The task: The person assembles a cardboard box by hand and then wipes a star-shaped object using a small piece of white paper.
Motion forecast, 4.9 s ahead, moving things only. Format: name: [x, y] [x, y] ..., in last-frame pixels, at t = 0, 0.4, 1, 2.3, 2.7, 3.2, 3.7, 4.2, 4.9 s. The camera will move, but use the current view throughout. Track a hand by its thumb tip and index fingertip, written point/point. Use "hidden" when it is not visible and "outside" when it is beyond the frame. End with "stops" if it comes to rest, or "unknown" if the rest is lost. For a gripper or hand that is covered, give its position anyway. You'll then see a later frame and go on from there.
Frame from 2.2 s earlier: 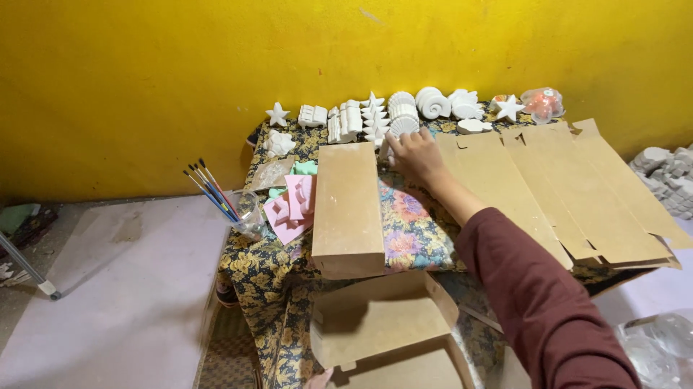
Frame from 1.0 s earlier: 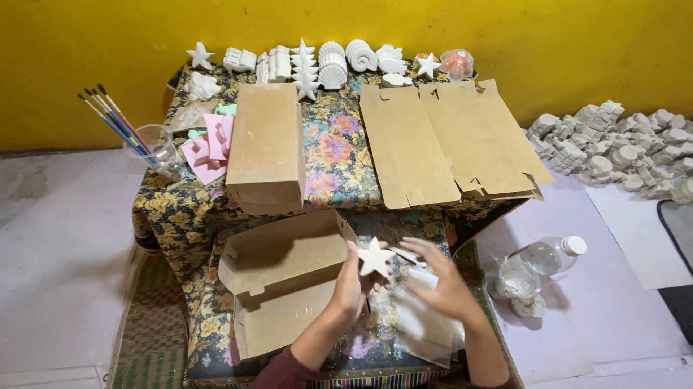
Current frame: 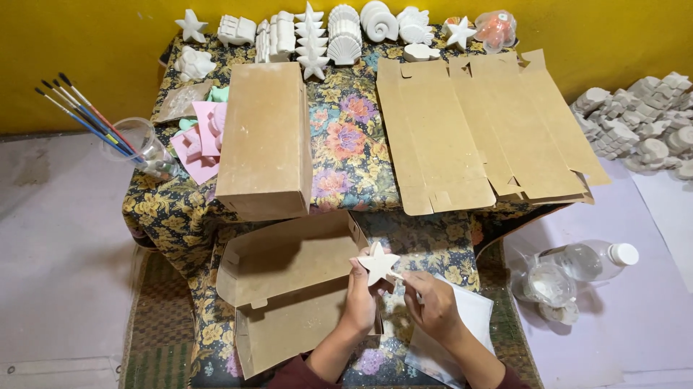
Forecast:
white plaster star: [378, 265] [383, 267] [388, 266] [391, 271] [397, 273] [398, 274] [400, 277] [388, 258] [396, 261]
small folded piece of white paper: [395, 276] [406, 268] [404, 268] [403, 280] [410, 268] [412, 275] [414, 269] [413, 263] [399, 272]
left hand: [354, 260]/[386, 250] [360, 263]/[391, 253] [364, 259]/[387, 263] [374, 260]/[400, 248] [379, 263]/[404, 248] [382, 264]/[407, 249] [384, 264]/[407, 250] [367, 265]/[385, 240] [377, 271]/[398, 245]
right hand: [407, 287]/[408, 278] [412, 281]/[413, 276] [411, 282]/[411, 289] [407, 287]/[404, 280] [413, 283]/[412, 277] [413, 285]/[414, 278] [416, 280]/[417, 277] [421, 278]/[424, 271] [410, 283]/[410, 278]

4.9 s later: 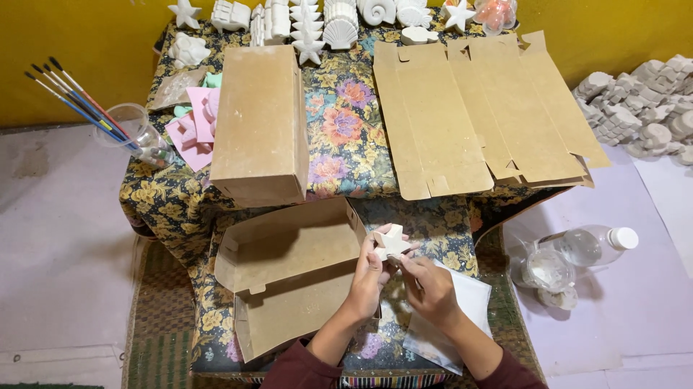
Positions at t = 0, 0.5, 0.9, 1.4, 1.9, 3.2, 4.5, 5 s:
small folded piece of white paper: [396, 256] [407, 246] [398, 260] [398, 259] [409, 245] [417, 249] [413, 249] [425, 235]
left hand: [372, 253]/[394, 229] [379, 254]/[398, 233] [375, 252]/[395, 242] [377, 250]/[396, 238] [379, 252]/[399, 247] [401, 260]/[398, 257] [396, 254]/[391, 270] [400, 259]/[391, 239]
right hand: [408, 268]/[407, 262] [417, 262]/[410, 255] [403, 268]/[401, 267] [401, 271]/[399, 266] [412, 260]/[410, 262] [405, 277]/[417, 238] [411, 260]/[412, 260] [428, 252]/[433, 240]

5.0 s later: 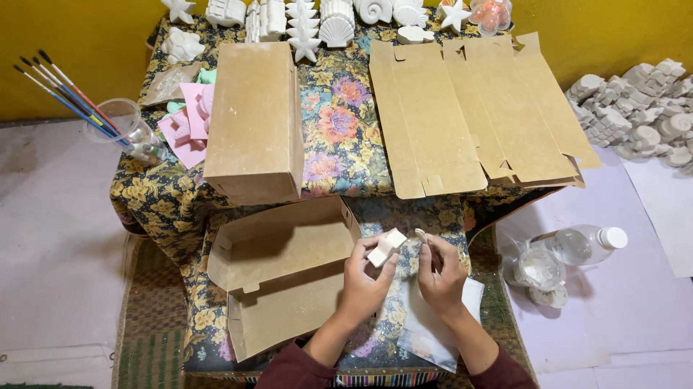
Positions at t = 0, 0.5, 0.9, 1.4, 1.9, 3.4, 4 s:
small folded piece of white paper: [420, 233] [408, 243] [404, 251] [409, 246] [413, 248] [409, 255] [409, 253]
right hand: [423, 250]/[428, 238] [411, 261]/[414, 256] [405, 268]/[408, 259] [411, 263]/[412, 259] [415, 261]/[417, 257] stops

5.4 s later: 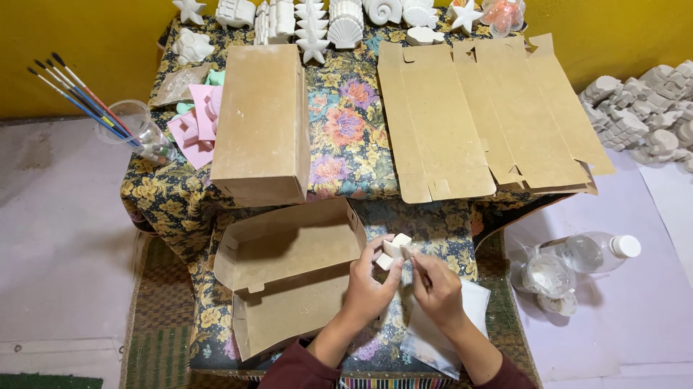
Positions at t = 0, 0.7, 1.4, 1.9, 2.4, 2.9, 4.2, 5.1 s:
small folded piece of white paper: [408, 252] [411, 247] [409, 258] [405, 263] [410, 250] [393, 273] [393, 277] [406, 256]
left hand: [401, 261]/[395, 239] [404, 262]/[396, 242] [401, 268]/[395, 243] [390, 257]/[387, 228] [381, 265]/[392, 231] [375, 252]/[397, 235] [374, 249]/[399, 243] [386, 260]/[377, 225]
right hand: [416, 264]/[413, 260] [415, 265]/[416, 260] [410, 272]/[411, 267] [415, 268]/[416, 265] [421, 264]/[420, 255] [408, 278]/[403, 269] [405, 282]/[400, 276] [412, 270]/[410, 266]

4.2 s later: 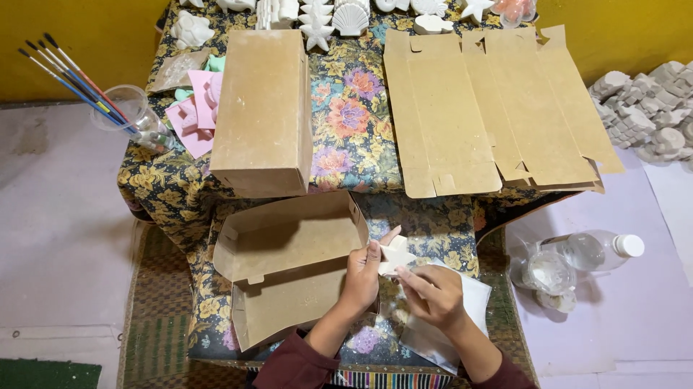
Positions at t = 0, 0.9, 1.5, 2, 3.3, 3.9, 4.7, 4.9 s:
white plaster star: [394, 256] [395, 241] [394, 240] [398, 245] [399, 246] [403, 249] [403, 245] [398, 242]
small folded piece of white paper: [395, 272] [408, 252] [399, 261] [411, 241] [410, 247] [417, 241] [413, 246] [427, 230]
left hand: [378, 244]/[402, 239] [389, 256]/[381, 219] [391, 253]/[386, 223] [390, 264]/[395, 230] [396, 258]/[397, 226] [397, 259]/[396, 223] [397, 263]/[394, 228] [380, 250]/[387, 226]
right hand: [407, 278]/[403, 271] [415, 265]/[412, 262] [417, 269]/[410, 262] [424, 262]/[415, 257] [419, 261]/[415, 254] [425, 257]/[420, 253] [423, 260]/[416, 256] [437, 248]/[435, 237]

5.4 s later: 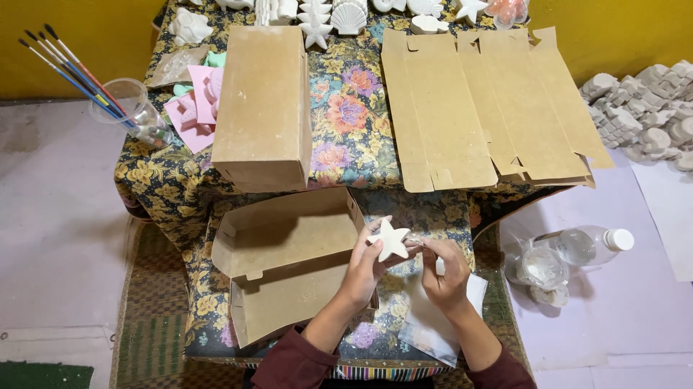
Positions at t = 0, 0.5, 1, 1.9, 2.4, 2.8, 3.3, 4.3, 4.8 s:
white plaster star: [390, 240] [394, 241] [394, 240] [417, 246] [388, 218] [413, 205] [400, 230] [396, 232] [394, 231]
small folded piece of white paper: [415, 241] [411, 249] [411, 251] [427, 251] [443, 245] [441, 232] [414, 239] [407, 239] [403, 247]
left hand: [374, 243]/[382, 222] [384, 244]/[391, 225] [383, 241]/[390, 224] [419, 258]/[418, 242] [375, 215]/[384, 209] [400, 200]/[410, 193] [386, 227]/[395, 219] [382, 228]/[391, 223] [380, 226]/[392, 222]
right hand: [424, 248]/[422, 243] [421, 250]/[415, 250] [420, 256]/[415, 253] [430, 254]/[430, 252] [444, 252]/[438, 239] [443, 242]/[440, 236] [425, 250]/[423, 246] [420, 252]/[415, 251] [412, 256]/[408, 256]

